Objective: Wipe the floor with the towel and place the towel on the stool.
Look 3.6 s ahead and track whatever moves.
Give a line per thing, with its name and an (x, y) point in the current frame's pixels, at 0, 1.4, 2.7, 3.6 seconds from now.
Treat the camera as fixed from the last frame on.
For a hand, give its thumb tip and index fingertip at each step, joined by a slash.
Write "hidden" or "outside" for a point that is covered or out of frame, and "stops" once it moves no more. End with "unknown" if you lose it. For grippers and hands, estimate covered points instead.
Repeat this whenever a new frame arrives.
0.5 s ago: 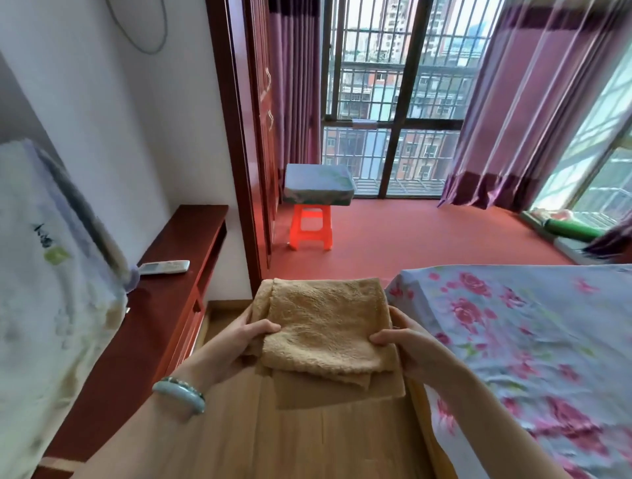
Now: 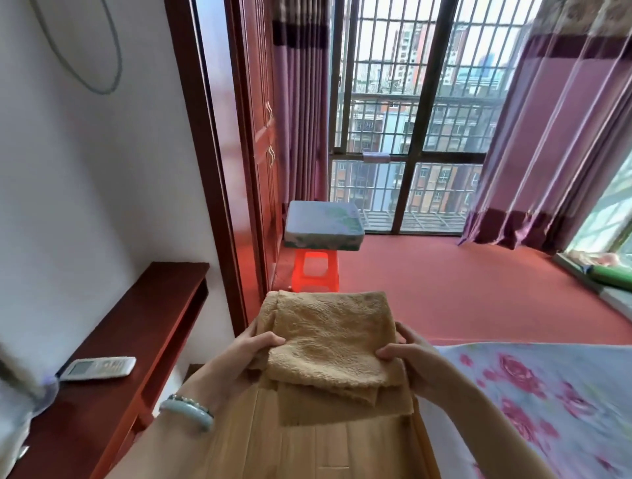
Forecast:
folded tan towel: (332, 351) (340, 188) (324, 190) (324, 210)
left hand: (293, 347)/(292, 328) (325, 184)/(324, 181) (310, 191)/(312, 187) (317, 211)/(313, 205)
right hand: (380, 362)/(367, 326) (356, 188)/(354, 184) (335, 192)/(336, 189) (333, 211)/(335, 206)

